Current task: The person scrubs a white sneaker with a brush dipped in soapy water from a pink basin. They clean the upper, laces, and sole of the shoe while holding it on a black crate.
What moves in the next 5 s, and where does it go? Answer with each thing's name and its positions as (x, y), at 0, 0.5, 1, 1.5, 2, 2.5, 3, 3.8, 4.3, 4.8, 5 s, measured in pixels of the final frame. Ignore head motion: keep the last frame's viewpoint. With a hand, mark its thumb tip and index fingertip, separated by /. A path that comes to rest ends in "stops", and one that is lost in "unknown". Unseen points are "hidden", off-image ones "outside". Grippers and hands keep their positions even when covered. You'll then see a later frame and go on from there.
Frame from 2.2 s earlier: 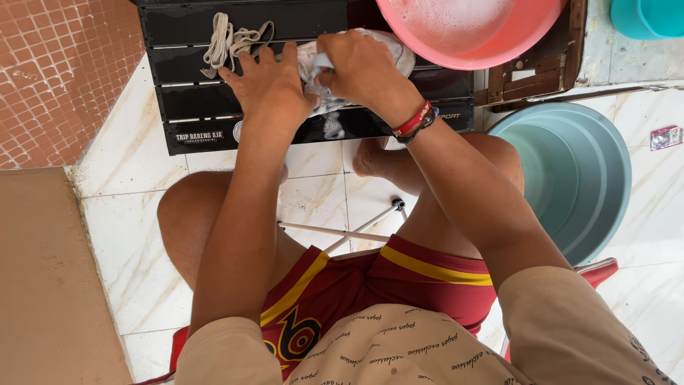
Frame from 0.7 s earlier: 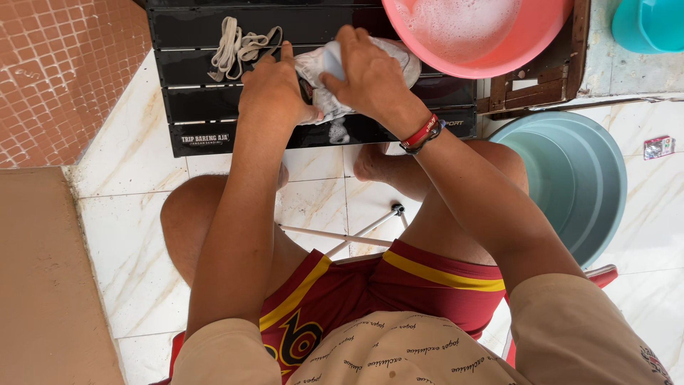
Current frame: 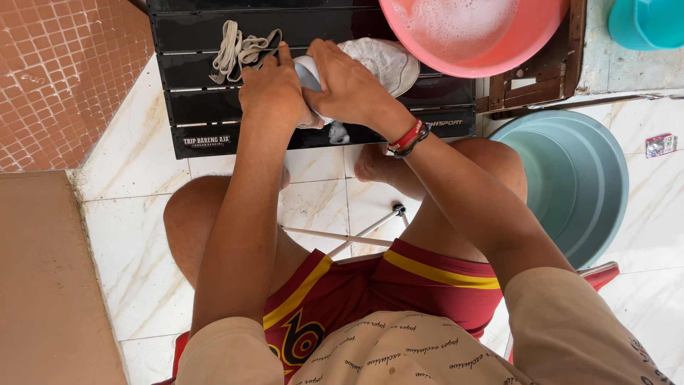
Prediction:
white sneaker: (326, 83) (330, 80) (325, 82) (325, 83) (328, 83) (327, 82) (323, 83) (327, 87) (328, 80) (312, 82) (307, 81)
pale blue scrub brush: (310, 76) (314, 70) (327, 61) (327, 50) (308, 74) (316, 81) (339, 50) (355, 34) (428, 17) (372, 45) (344, 60)
left hand: (324, 127)/(280, 44) (324, 127)/(278, 40) (321, 126)/(277, 42) (322, 129)/(276, 43) (323, 129)/(275, 44) (324, 129)/(276, 44) (323, 127)/(274, 44) (323, 129)/(287, 47) (323, 127)/(291, 57) (312, 90)/(275, 53) (307, 100)/(283, 58)
right hand: (308, 93)/(322, 77) (307, 89)/(318, 70) (320, 79)/(332, 51) (318, 67)/(335, 41) (310, 93)/(317, 73) (313, 105)/(321, 78) (331, 68)/(352, 39) (340, 42)/(357, 28) (416, 30)/(435, 21) unknown

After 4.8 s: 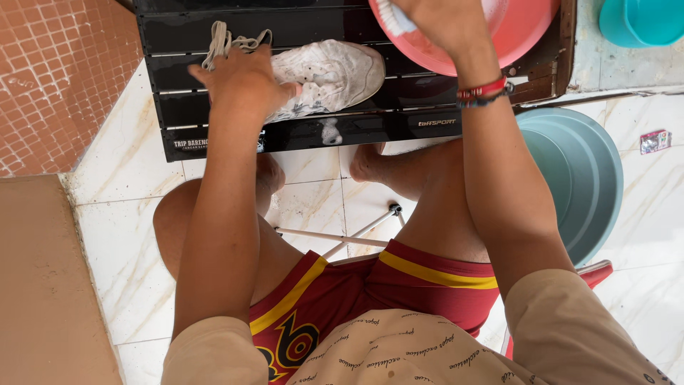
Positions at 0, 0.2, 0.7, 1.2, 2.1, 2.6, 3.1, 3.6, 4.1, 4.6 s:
white sneaker: (305, 82) (300, 81) (302, 83) (305, 84) (303, 88) (307, 90) (305, 93) (291, 95) (300, 80) (294, 81)
pale blue scrub brush: (364, 45) (336, 59) (326, 82) (346, 56) (320, 99) (332, 79) (348, 66) (356, 68) (343, 110) (327, 126)
left hand: (305, 90)/(267, 53) (300, 101)/(275, 59) (297, 107)/(281, 46) (291, 106)/(282, 47) (283, 109)/(287, 55) (293, 107)/(288, 52) (304, 126)/(316, 47) (288, 123)/(308, 66) (298, 97)/(328, 79) (272, 96)/(253, 64)

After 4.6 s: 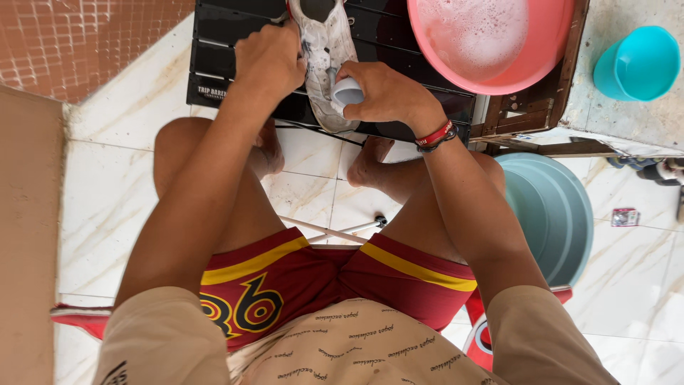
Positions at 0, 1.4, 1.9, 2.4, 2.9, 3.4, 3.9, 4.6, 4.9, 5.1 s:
white sneaker: (326, 56) (335, 78) (338, 82) (344, 80) (344, 80) (348, 75) stops
pale blue scrub brush: (347, 95) (329, 98) (339, 95) (327, 119) (351, 80) (329, 110) (332, 117) (323, 121) (328, 101) (325, 105)
left hand: (303, 63)/(294, 29) (362, 58)/(351, 58) (360, 62)/(360, 48) (378, 59)/(364, 44) (360, 50)/(358, 46) (379, 53)/(364, 45) (379, 53)/(363, 47) (381, 48)/(365, 42) stops
right hand: (351, 112)/(342, 91) (330, 109)/(313, 85) (337, 104)/(328, 81) (328, 121)/(317, 99) (344, 93)/(336, 67) (326, 115)/(317, 92) (331, 126)/(318, 104) (320, 122)/(308, 101) (324, 107)/(317, 85) (323, 112)/(312, 90)

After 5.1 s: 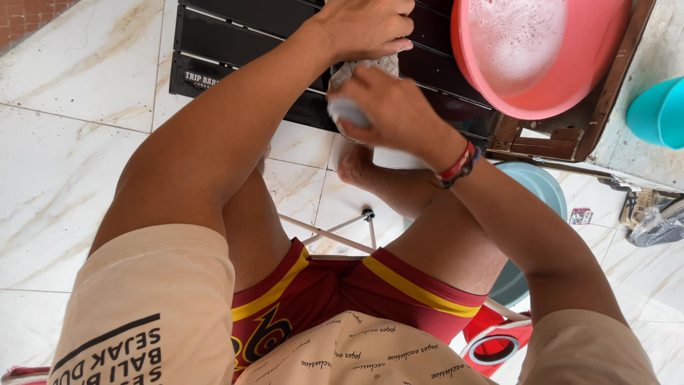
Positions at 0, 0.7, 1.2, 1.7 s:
pale blue scrub brush: (349, 113) (365, 100) (369, 129) (392, 83)
right hand: (345, 121)/(338, 94) (357, 106)/(354, 83) (365, 128)/(356, 106) (383, 93)/(385, 70)

